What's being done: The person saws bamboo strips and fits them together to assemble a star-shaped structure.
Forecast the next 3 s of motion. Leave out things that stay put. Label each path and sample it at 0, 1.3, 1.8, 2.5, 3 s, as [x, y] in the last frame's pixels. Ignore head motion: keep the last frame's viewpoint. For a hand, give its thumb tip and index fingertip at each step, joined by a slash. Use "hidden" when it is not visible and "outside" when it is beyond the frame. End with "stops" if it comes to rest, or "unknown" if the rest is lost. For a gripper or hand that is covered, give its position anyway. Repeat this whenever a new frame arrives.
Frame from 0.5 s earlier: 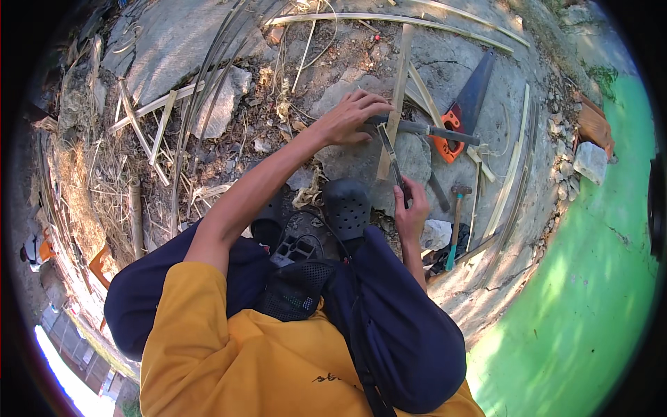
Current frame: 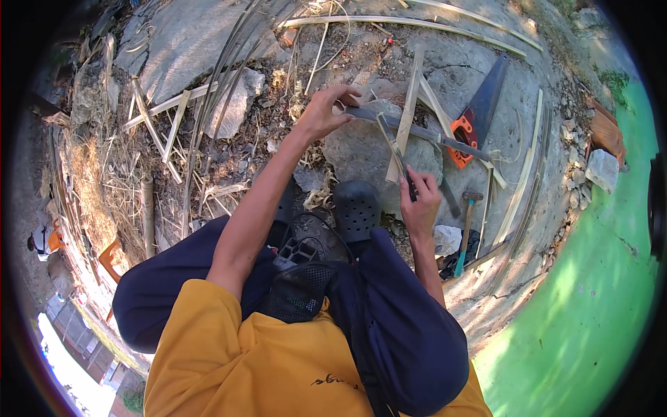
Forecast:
black-handled knife: [398, 158] [376, 159] [371, 155] stops
wide pale bamboo strip: [407, 113] [410, 98] stops
left hand: [353, 117]/[359, 94] [348, 119]/[350, 108] [341, 120]/[346, 92] [348, 117]/[346, 101] [348, 116]/[346, 101]
right hand: [403, 178]/[407, 166] [387, 183]/[395, 173] [382, 181]/[389, 173] [385, 186]/[393, 174] [386, 186]/[392, 179]

